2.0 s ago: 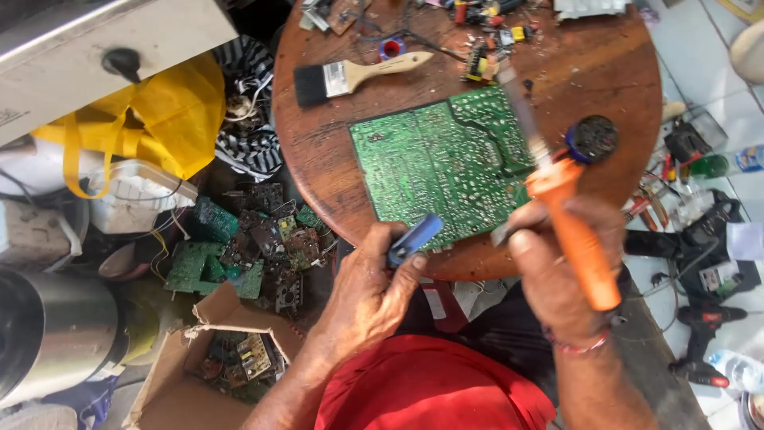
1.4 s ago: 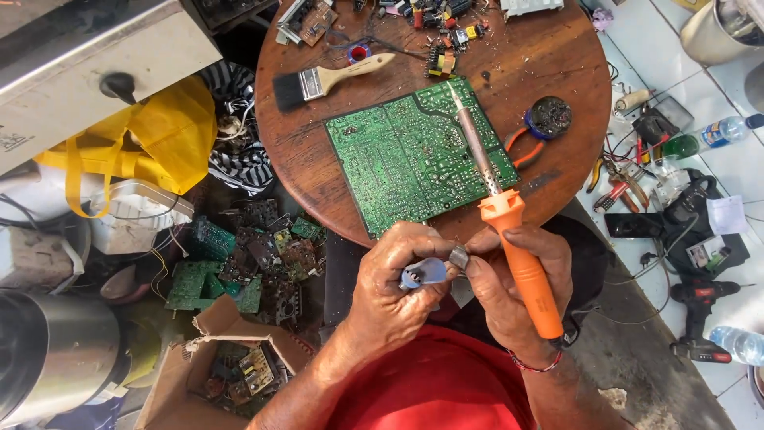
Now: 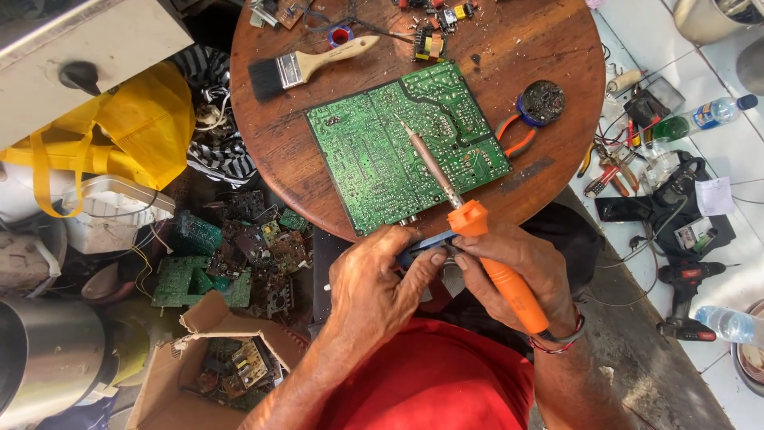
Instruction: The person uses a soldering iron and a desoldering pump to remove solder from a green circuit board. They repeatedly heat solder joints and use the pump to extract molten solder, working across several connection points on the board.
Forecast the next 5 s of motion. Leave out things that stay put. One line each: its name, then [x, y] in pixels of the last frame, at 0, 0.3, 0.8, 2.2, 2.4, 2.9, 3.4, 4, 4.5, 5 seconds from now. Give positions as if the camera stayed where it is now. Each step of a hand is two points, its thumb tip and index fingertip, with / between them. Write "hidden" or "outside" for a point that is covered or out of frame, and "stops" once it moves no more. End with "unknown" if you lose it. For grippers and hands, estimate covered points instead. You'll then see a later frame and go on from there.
orange soldering iron: [472, 222] [481, 212] [508, 203] [471, 214] [466, 219] [470, 202] [476, 198] [484, 191] [486, 187] [503, 177]
blue desoldering pump: [415, 251] [421, 243] [422, 241] [439, 259] [438, 259] [446, 248] [451, 247] [455, 241] [447, 246] [443, 243]
small grey plunger cap: [452, 242] [457, 239] [472, 240] hidden hidden hidden hidden hidden hidden [489, 224]
left hand: [438, 254]/[421, 240] [444, 248]/[423, 233] [440, 247]/[423, 229] [461, 274]/[442, 253] [455, 278]/[437, 257] [435, 269]/[427, 266] [453, 263]/[432, 267] [453, 260]/[439, 253] [450, 265]/[453, 236] [446, 253]/[434, 251]
right hand: [453, 241]/[468, 217] [453, 254]/[473, 225] [481, 247]/[502, 219] [470, 261]/[463, 225] [467, 265]/[461, 228] [467, 241]/[471, 207] [470, 244]/[478, 205] [470, 247]/[490, 199] [472, 243]/[494, 195] [497, 222]/[516, 182]

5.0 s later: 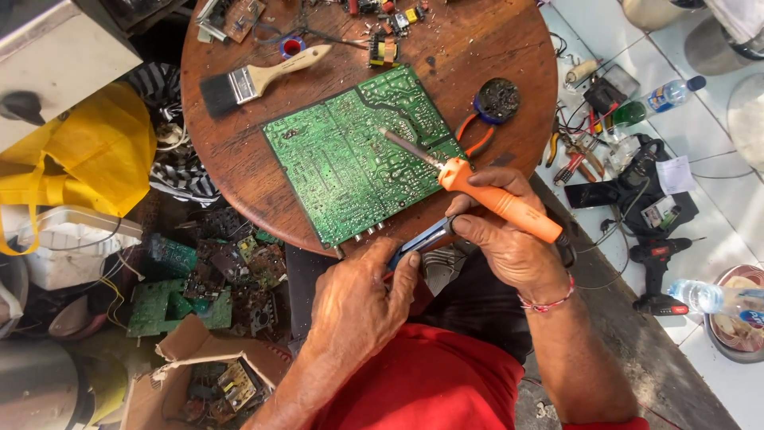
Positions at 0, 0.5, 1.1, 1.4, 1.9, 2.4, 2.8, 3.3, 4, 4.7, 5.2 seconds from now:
orange soldering iron: [461, 178] [461, 185] [470, 193] [465, 201] [450, 221] [461, 242] [481, 203] [530, 243] [520, 255] [503, 257] [492, 263]
blue desoldering pump: [408, 248] [412, 247] [413, 250] [409, 254] [403, 263] [416, 275] [393, 266] [154, 208] [171, 186] [291, 215] [316, 261]
small grey plunger cap: [451, 226] [456, 228] hidden hidden hidden hidden hidden [108, 179] [235, 182] [302, 184] [328, 243]
left hand: [411, 259]/[401, 257] [417, 254]/[388, 272] [419, 257]/[390, 270] [412, 259]/[394, 270] [400, 270]/[382, 276] [419, 284]/[395, 283] [400, 275]/[376, 278] [107, 210]/[220, 203] [166, 191]/[189, 172] [303, 233]/[298, 234] [337, 272]/[315, 283]
right hand: [458, 223]/[474, 182] [465, 221]/[476, 184] [464, 231]/[484, 200] [455, 234]/[475, 211] [449, 263]/[453, 224] [460, 285]/[463, 248] [465, 266]/[479, 212] [536, 286]/[551, 257] [528, 292]/[536, 267] [513, 289]/[519, 268] [503, 300]/[506, 277]

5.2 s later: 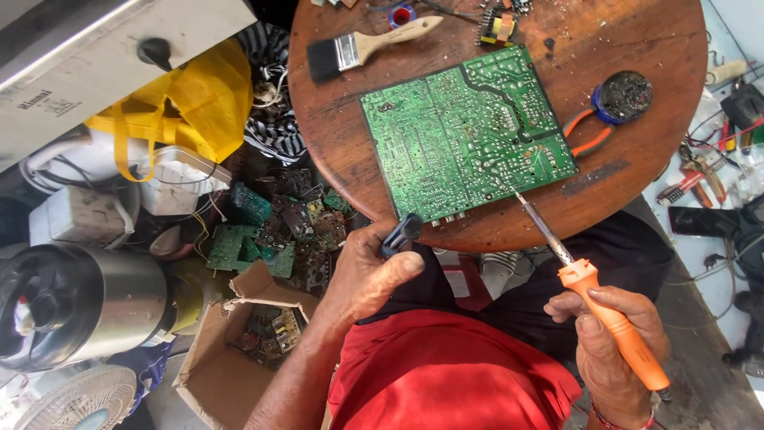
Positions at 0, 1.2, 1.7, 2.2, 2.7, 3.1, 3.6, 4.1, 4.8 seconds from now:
orange soldering iron: [581, 279] [559, 287] [512, 294] [507, 291] [505, 287] [503, 283] [501, 283] stops
blue desoldering pump: [398, 240] [308, 214] [307, 197] [327, 180] [332, 181] stops
left hand: [418, 256]/[391, 261] [304, 228]/[325, 204] [331, 200]/[319, 176] [348, 182]/[344, 163] [356, 183]/[349, 164] stops
right hand: [586, 322]/[595, 298] [595, 351]/[574, 303] [519, 353]/[514, 306] [518, 319]/[526, 300] [507, 312]/[519, 292] [507, 305]/[516, 290] stops

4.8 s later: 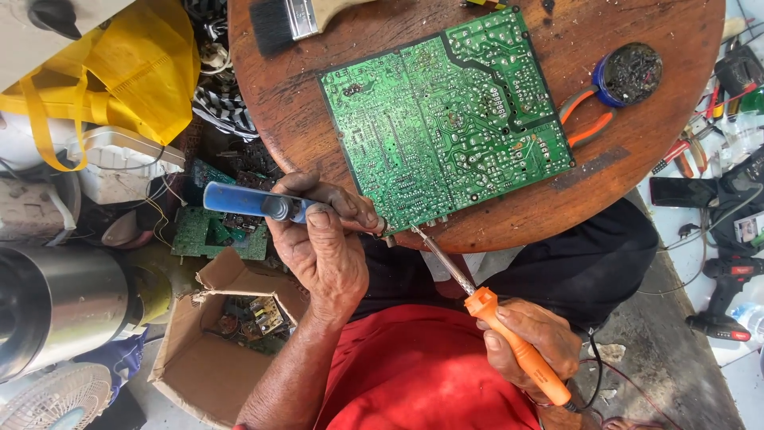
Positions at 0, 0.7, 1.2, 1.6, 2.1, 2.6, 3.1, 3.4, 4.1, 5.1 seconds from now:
blue desoldering pump: [288, 208] [288, 210] [283, 221] [289, 215] [296, 211] [316, 199] [334, 196] [339, 199] [226, 248] [281, 220]
small grey plunger cap: hidden hidden hidden hidden hidden hidden hidden [288, 181] [170, 250] hidden
left hand: [318, 211]/[309, 183] [316, 213]/[309, 181] [314, 223]/[304, 194] [316, 218]/[309, 188] [326, 215]/[316, 186] [342, 202]/[332, 173] [362, 198]/[353, 169] [368, 203]/[361, 176] [170, 276]/[274, 253] [273, 256]/[314, 192]

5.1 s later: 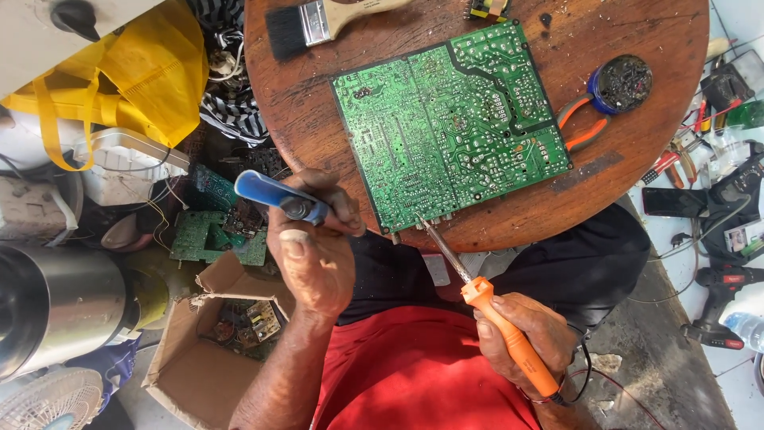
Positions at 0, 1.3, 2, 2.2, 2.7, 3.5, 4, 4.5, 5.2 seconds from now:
orange soldering iron: [480, 295] [469, 302] [484, 290] [487, 285] [487, 289] [505, 294] [506, 290] [527, 284] [538, 268]
blue desoldering pump: [298, 207] [305, 205] [329, 189] [338, 179] [360, 174] [274, 188] [305, 190] [239, 247] [367, 306]
left hand: [293, 237]/[328, 184] [310, 226]/[337, 181] [344, 204]/[367, 167] [359, 188]/[363, 149] [380, 180]/[381, 153] [264, 211]/[296, 167] [288, 203]/[331, 176] [229, 245]/[271, 247] [374, 318]/[370, 301]
right hand: [483, 317]/[496, 303] [468, 328]/[477, 312] [490, 314]/[499, 298] [499, 310]/[502, 294] [496, 312]/[505, 295] [518, 316]/[525, 302] [519, 311]/[525, 293] [544, 306]/[549, 285] [546, 296]/[554, 269]

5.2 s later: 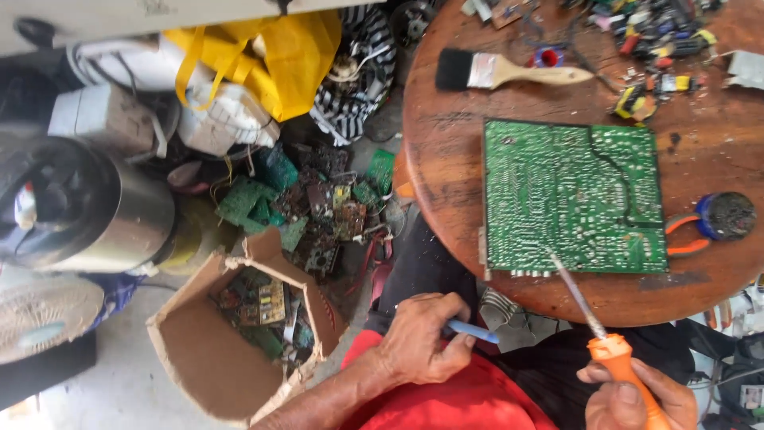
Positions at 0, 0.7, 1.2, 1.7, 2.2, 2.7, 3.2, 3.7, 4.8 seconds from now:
orange soldering iron: [612, 354] [616, 358] [583, 370] [585, 364] [598, 378] [601, 377] [597, 377] [604, 377] [608, 380]
blue desoldering pump: [460, 327] [430, 326] [450, 241] [467, 251] [485, 270] [482, 269] [482, 269] [482, 269] [495, 261]
left hand: [467, 341]/[462, 324] [446, 342]/[441, 313] [453, 252]/[456, 245] [492, 262]/[477, 258] [509, 284]/[497, 276] [505, 285]/[495, 271] [506, 285]/[495, 273] [506, 285]/[494, 271] [513, 279]/[506, 274]
right hand: [618, 382]/[625, 360] [626, 383]/[626, 362] [585, 401]/[601, 383] [585, 395]/[602, 377] [605, 411]/[620, 393] [609, 407]/[620, 391] [614, 402]/[620, 387] [619, 404]/[625, 388] [610, 406]/[623, 389]

